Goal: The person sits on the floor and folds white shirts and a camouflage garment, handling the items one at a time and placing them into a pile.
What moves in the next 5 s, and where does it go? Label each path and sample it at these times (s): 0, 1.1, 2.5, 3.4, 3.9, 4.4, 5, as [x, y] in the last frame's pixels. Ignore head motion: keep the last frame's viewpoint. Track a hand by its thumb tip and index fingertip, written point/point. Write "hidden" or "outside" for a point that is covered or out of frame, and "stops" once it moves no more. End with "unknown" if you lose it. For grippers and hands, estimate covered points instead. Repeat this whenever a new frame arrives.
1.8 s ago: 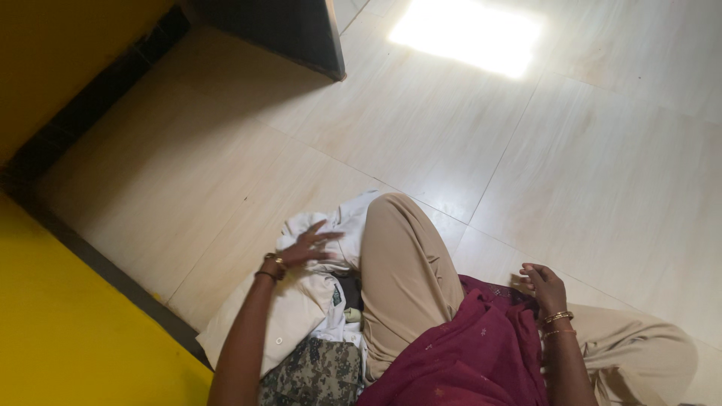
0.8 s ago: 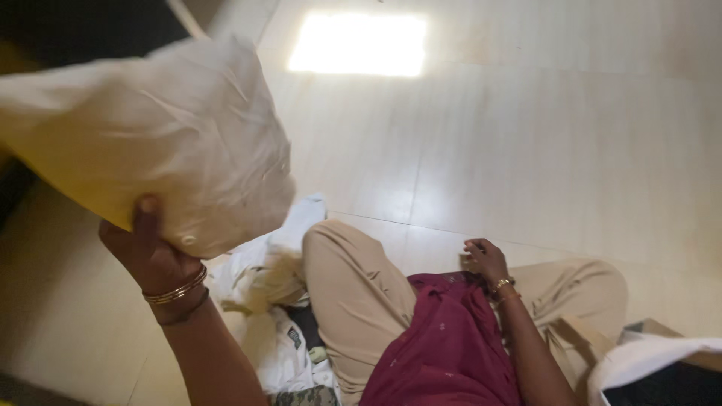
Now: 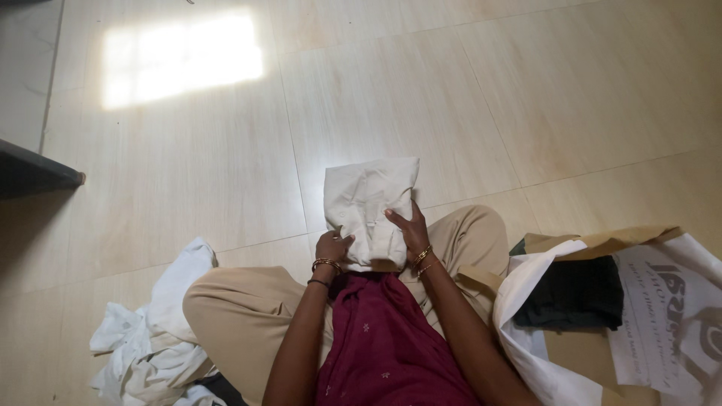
cream button-up shirt: [370, 211] [370, 189] [327, 218] [387, 194] [407, 184] [398, 183] [398, 176]
left hand: [354, 236]/[340, 234] [341, 221]/[334, 212] [273, 226]/[282, 211] [335, 220]/[331, 222] [337, 215]/[338, 217] [342, 218]/[340, 222] [353, 225]/[348, 224]
right hand: [388, 214]/[397, 199] [375, 213]/[369, 219] [420, 209]/[407, 194] [362, 257]/[361, 256] [466, 364]/[450, 369] unknown

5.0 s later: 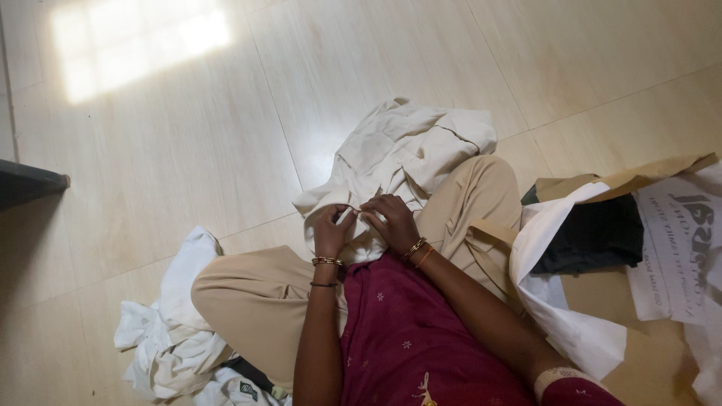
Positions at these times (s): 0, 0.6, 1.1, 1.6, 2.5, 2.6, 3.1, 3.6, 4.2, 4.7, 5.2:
right hand: [362, 216]/[364, 207] [366, 216]/[371, 213] [364, 216]/[367, 209] [368, 210]/[369, 211] [366, 208]/[369, 210] [366, 207]/[369, 210] [360, 212]/[360, 206] [360, 219]/[360, 210] [361, 215]/[359, 206] [378, 195]/[379, 191] [368, 219]/[364, 207]

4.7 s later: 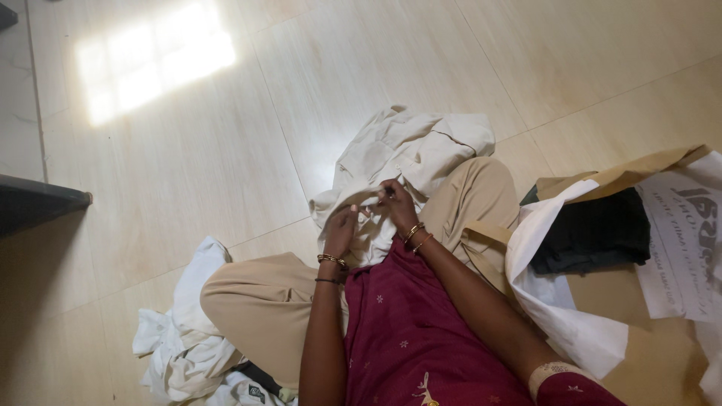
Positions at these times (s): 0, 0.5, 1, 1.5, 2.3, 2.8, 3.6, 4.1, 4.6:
cream button-up shirt: [395, 164] [391, 167] [389, 166] [385, 170] [385, 171] [387, 172] [389, 172] [386, 173] [382, 172]
left hand: [357, 211]/[359, 217] [361, 213]/[356, 210] [354, 207]/[353, 210] [362, 210]/[357, 215] [362, 216]/[358, 214] [368, 217]/[359, 213] [365, 224]/[359, 229] [358, 209]/[357, 204] [359, 206]/[361, 209]
right hand: [378, 194]/[379, 190] [367, 217]/[362, 205] [361, 212]/[362, 201] [366, 210]/[367, 205] [366, 212]/[371, 211] [365, 210]/[370, 206] [380, 194]/[385, 200] [369, 210]/[363, 203] [365, 209]/[370, 198]

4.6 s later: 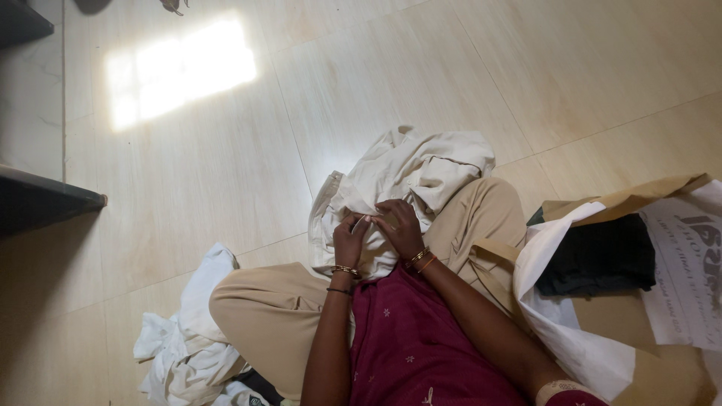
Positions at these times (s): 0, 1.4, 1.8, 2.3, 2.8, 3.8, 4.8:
left hand: [369, 217]/[369, 220] [378, 231]/[369, 226] [363, 217]/[363, 213] [366, 220]/[365, 215] stops
right hand: [375, 220]/[380, 209] [392, 205]/[392, 204] [392, 214]/[389, 196] [380, 223]/[382, 209] [379, 221]/[384, 219] [379, 218]/[379, 220] [376, 224]/[374, 212]

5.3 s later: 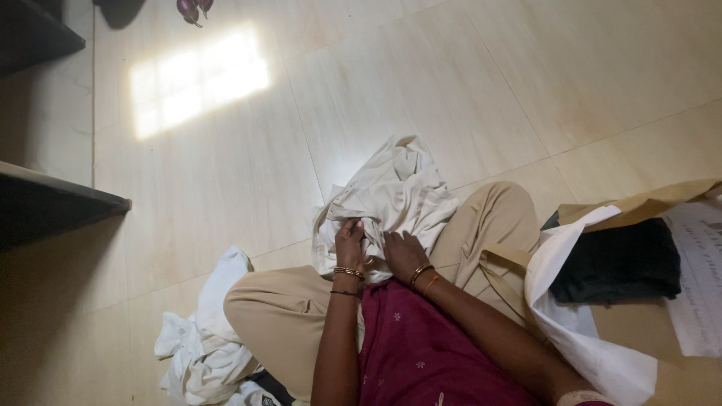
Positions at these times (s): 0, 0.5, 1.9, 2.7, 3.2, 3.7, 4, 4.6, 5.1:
left hand: [362, 221]/[364, 217] [376, 225]/[376, 231] [375, 224]/[374, 218] [382, 224]/[373, 221] [384, 230]/[380, 226] [382, 226]/[378, 223] [386, 230]/[382, 225] [398, 237]/[395, 230] [382, 229]/[374, 225]
right hand: [385, 252]/[393, 245] [380, 226]/[385, 217] [394, 213]/[402, 198] [384, 223]/[390, 222] [388, 224]/[392, 224] [382, 226]/[385, 221] [390, 223]/[392, 226] [420, 197]/[417, 201] [386, 229]/[383, 217]

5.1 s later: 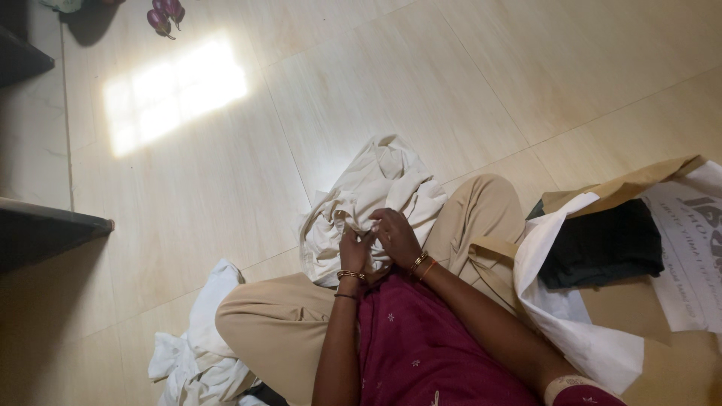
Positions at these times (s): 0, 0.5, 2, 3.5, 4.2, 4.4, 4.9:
left hand: [372, 231]/[365, 227] [367, 224]/[363, 220] [373, 229]/[367, 229] [359, 224]/[361, 218] [380, 231]/[383, 221] [358, 233]/[325, 214] [381, 238]/[342, 215]
right hand: [377, 230]/[373, 218] [372, 226]/[373, 211] [375, 226]/[383, 224] [407, 201]/[407, 201] [398, 200]/[402, 183] [378, 250]/[378, 195] [385, 223]/[382, 207]

